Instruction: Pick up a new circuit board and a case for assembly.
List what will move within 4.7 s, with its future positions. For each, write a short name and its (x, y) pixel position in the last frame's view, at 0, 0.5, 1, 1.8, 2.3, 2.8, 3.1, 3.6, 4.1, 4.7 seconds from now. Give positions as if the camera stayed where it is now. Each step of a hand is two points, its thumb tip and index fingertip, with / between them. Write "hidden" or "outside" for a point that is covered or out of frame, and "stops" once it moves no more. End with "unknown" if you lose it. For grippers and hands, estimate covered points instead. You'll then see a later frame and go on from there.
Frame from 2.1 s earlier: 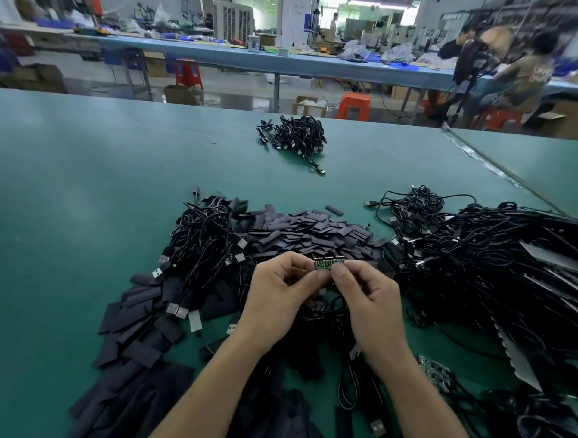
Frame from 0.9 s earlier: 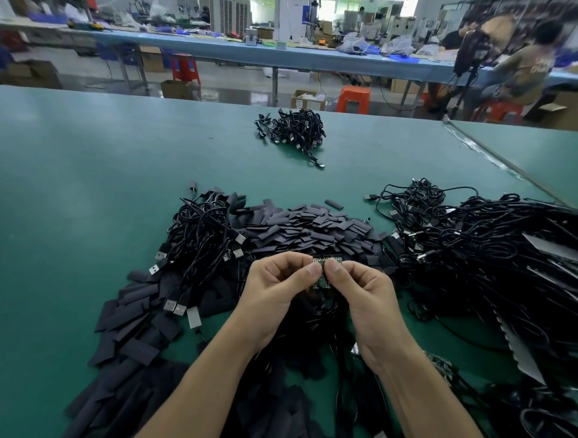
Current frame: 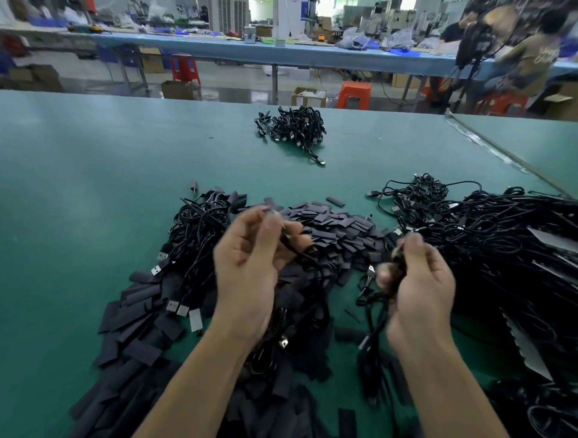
green circuit board with black USB cable: (278, 221) (288, 232) (288, 258) (295, 262) (294, 262) (300, 278) (302, 281) (303, 288) stops
black sleeve case: hidden hidden hidden (311, 277) (325, 272) (323, 283) (323, 281) (319, 291) (320, 287) (320, 285)
left hand: (276, 216)/(289, 220) (282, 236)/(293, 227) (280, 263)/(279, 256) (298, 271)/(298, 284) (286, 273)/(288, 260) (286, 277)/(300, 273) (288, 278)/(301, 276) (298, 287)/(306, 278) (295, 279)/(298, 277) (290, 289)/(300, 276)
right hand: (410, 234)/(396, 247) (363, 276)/(348, 254) (316, 228)/(318, 226) (305, 287)/(302, 274) (319, 279)/(322, 260) (318, 291)/(317, 277) (318, 291)/(318, 272) (312, 301)/(309, 282) (314, 293)/(311, 275) (310, 300)/(312, 275)

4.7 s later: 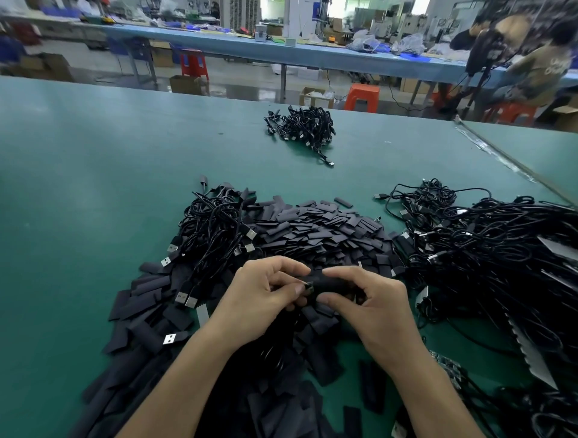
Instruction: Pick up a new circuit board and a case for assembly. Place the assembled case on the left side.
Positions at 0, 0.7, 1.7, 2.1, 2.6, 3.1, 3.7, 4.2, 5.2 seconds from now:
green circuit board with black USB cable: (309, 286) (311, 293) (306, 286) (318, 282) (230, 177) hidden hidden hidden hidden
black sleeve case: (329, 284) (329, 293) (314, 281) (326, 277) (231, 168) hidden hidden hidden hidden
green circuit board with black USB cable: hidden hidden hidden hidden hidden hidden hidden (319, 268) (300, 244)
strip of circuit boards with cables: hidden hidden hidden hidden (363, 272) (354, 270) (328, 265) (329, 266) (398, 248)
left hand: (299, 287)/(309, 274) (306, 293)/(316, 277) (298, 288)/(304, 272) (315, 289)/(318, 275) (230, 187)/(235, 200) (336, 271)/(336, 268) (316, 264)/(322, 257) (337, 279)/(323, 280) (305, 232)/(309, 244)
right hand: (319, 299)/(321, 274) (317, 302)/(317, 285) (314, 300)/(323, 268) (337, 276)/(339, 268) (375, 280)/(368, 264) (342, 275)/(350, 238) (330, 275)/(329, 261) (334, 269)/(318, 280) (396, 244)/(393, 262)

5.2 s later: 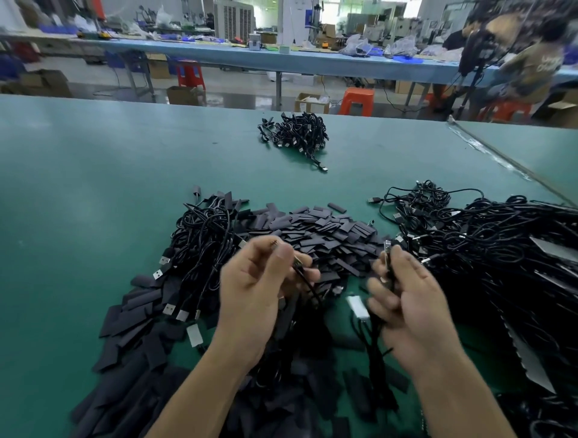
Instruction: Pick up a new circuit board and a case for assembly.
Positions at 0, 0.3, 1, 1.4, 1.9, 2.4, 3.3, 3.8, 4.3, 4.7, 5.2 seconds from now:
green circuit board with black USB cable: (287, 253) (199, 183) (282, 253) (309, 277) (300, 276) (306, 282) (314, 281) (307, 294) (307, 294) (304, 297) (310, 294)
black sleeve case: hidden hidden hidden hidden hidden (320, 285) (328, 287) (326, 295) stops
strip of circuit boards with cables: (388, 253) (381, 282) hidden hidden hidden hidden hidden hidden hidden hidden hidden
left hand: (291, 241)/(296, 253) (207, 183)/(212, 191) (338, 312)/(343, 316) (300, 280)/(317, 270) (300, 282)/(305, 282) (300, 291)/(302, 286) (303, 284)/(323, 281) (295, 287)/(317, 294) (296, 286)/(318, 290) (293, 287)/(317, 273) (307, 284)/(320, 259)
right hand: (386, 249)/(384, 267) (375, 282)/(372, 270) (349, 271)/(348, 265) (328, 285)/(321, 274) (352, 280)/(361, 255) (326, 289)/(324, 284) (327, 293)/(327, 275) (324, 301)/(319, 290) (321, 307)/(315, 284) (317, 308)/(316, 291) (314, 306)/(308, 289)

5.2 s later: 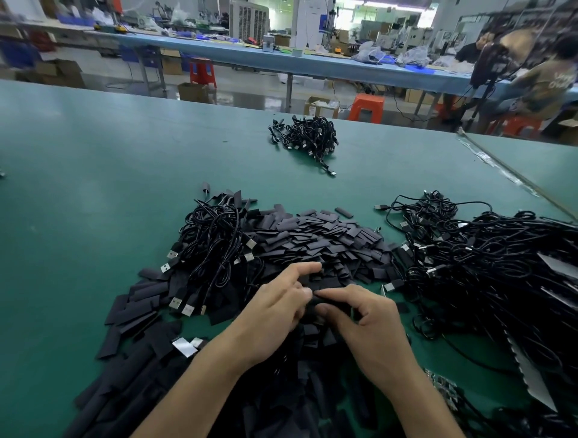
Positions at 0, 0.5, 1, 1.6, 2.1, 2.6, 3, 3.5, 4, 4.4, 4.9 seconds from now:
green circuit board with black USB cable: (312, 297) (309, 284) (309, 293) (304, 294) (307, 300) (309, 305) (310, 306) (310, 306) (311, 309) (311, 310) (307, 293)
black sleeve case: (326, 303) (328, 292) (328, 297) (325, 299) (328, 302) (330, 307) (331, 309) (330, 309) (330, 312) (327, 312) (317, 288)
left hand: (310, 287)/(324, 262) (306, 285)/(304, 272) (298, 293)/(304, 289) (297, 293)/(303, 285) (299, 301)/(299, 286) (302, 306)/(303, 288) (304, 308)/(301, 287) (306, 308)/(303, 285) (305, 311)/(302, 290) (307, 310)/(305, 291) (299, 298)/(292, 286)
right hand: (316, 309)/(311, 292) (325, 300)/(322, 280) (324, 304)/(320, 286) (315, 309)/(315, 283) (321, 313)/(326, 297) (317, 315)/(319, 297) (317, 318)/(318, 299) (315, 318)/(315, 301) (315, 318)/(314, 304) (311, 320)/(309, 303) (319, 310)/(327, 275)

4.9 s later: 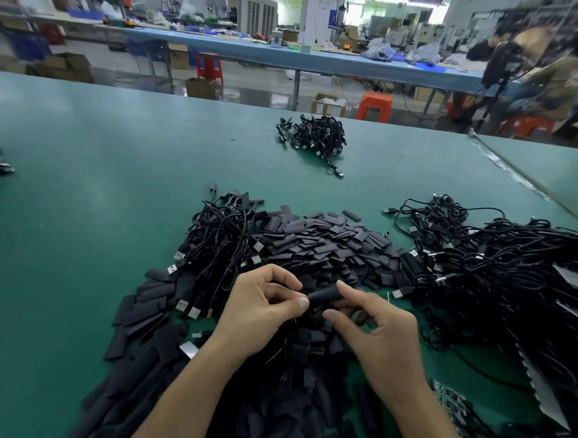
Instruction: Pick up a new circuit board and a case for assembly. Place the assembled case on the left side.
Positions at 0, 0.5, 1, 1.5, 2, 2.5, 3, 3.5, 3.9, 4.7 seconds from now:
green circuit board with black USB cable: (313, 299) (310, 295) (315, 296) (315, 297) (316, 300) (306, 274) hidden hidden hidden hidden
black sleeve case: (324, 294) (319, 291) (324, 292) (324, 296) (323, 299) (315, 272) hidden hidden hidden hidden
green circuit board with black USB cable: hidden hidden hidden hidden hidden hidden hidden (305, 267) (261, 246) (286, 256)
strip of circuit boards with cables: hidden hidden hidden hidden hidden hidden (376, 290) (330, 287) hidden hidden
left hand: (305, 304)/(299, 292) (302, 300)/(295, 292) (308, 301)/(299, 291) (310, 300)/(302, 292) (309, 300)/(300, 291) (296, 277)/(290, 278) (236, 219)/(233, 199) (311, 276)/(321, 292) (267, 256)/(292, 260) (289, 263)/(304, 269)
right hand: (326, 318)/(335, 282) (321, 320)/(327, 280) (336, 303)/(340, 286) (333, 306)/(337, 293) (327, 312)/(328, 294) (350, 290)/(351, 274) (374, 303)/(374, 282) (328, 297)/(333, 284) (374, 287)/(382, 264) (373, 282)/(399, 276)

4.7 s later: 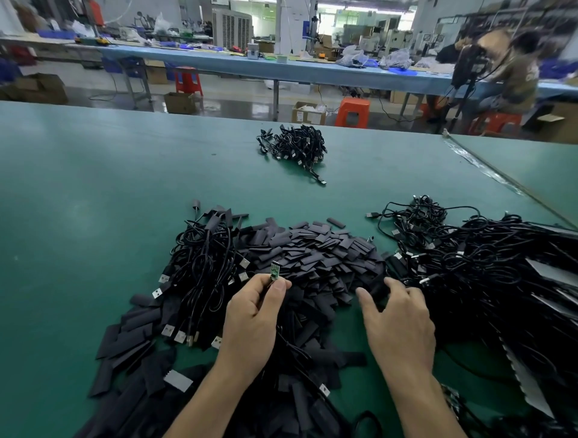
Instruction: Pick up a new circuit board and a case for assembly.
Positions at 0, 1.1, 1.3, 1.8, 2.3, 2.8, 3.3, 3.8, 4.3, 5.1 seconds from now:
green circuit board with black USB cable: (275, 272) (296, 281) (296, 282) (300, 289) (310, 298) (309, 304) (310, 312) (311, 318) (308, 321) (308, 313)
black sleeve case: hidden (328, 309) (316, 312) (331, 312) (334, 309) (336, 309) (338, 314) (335, 317) (328, 325) (330, 318)
left hand: (278, 279)/(293, 283) (288, 286)/(303, 287) (289, 289)/(304, 290) (287, 292)/(306, 281) (296, 298)/(307, 296) (294, 298)/(308, 303) (295, 304)/(306, 311) (300, 307)/(309, 315) (305, 310)/(315, 315) (302, 310)/(300, 299)
right hand: (363, 289)/(388, 280) (336, 321)/(342, 320) (330, 326)/(342, 322) (325, 327)/(325, 301) (325, 327)/(330, 304) (328, 320)/(330, 302) (329, 324)/(330, 307) (327, 330)/(326, 306) (317, 337)/(317, 316) (318, 329)/(317, 305)

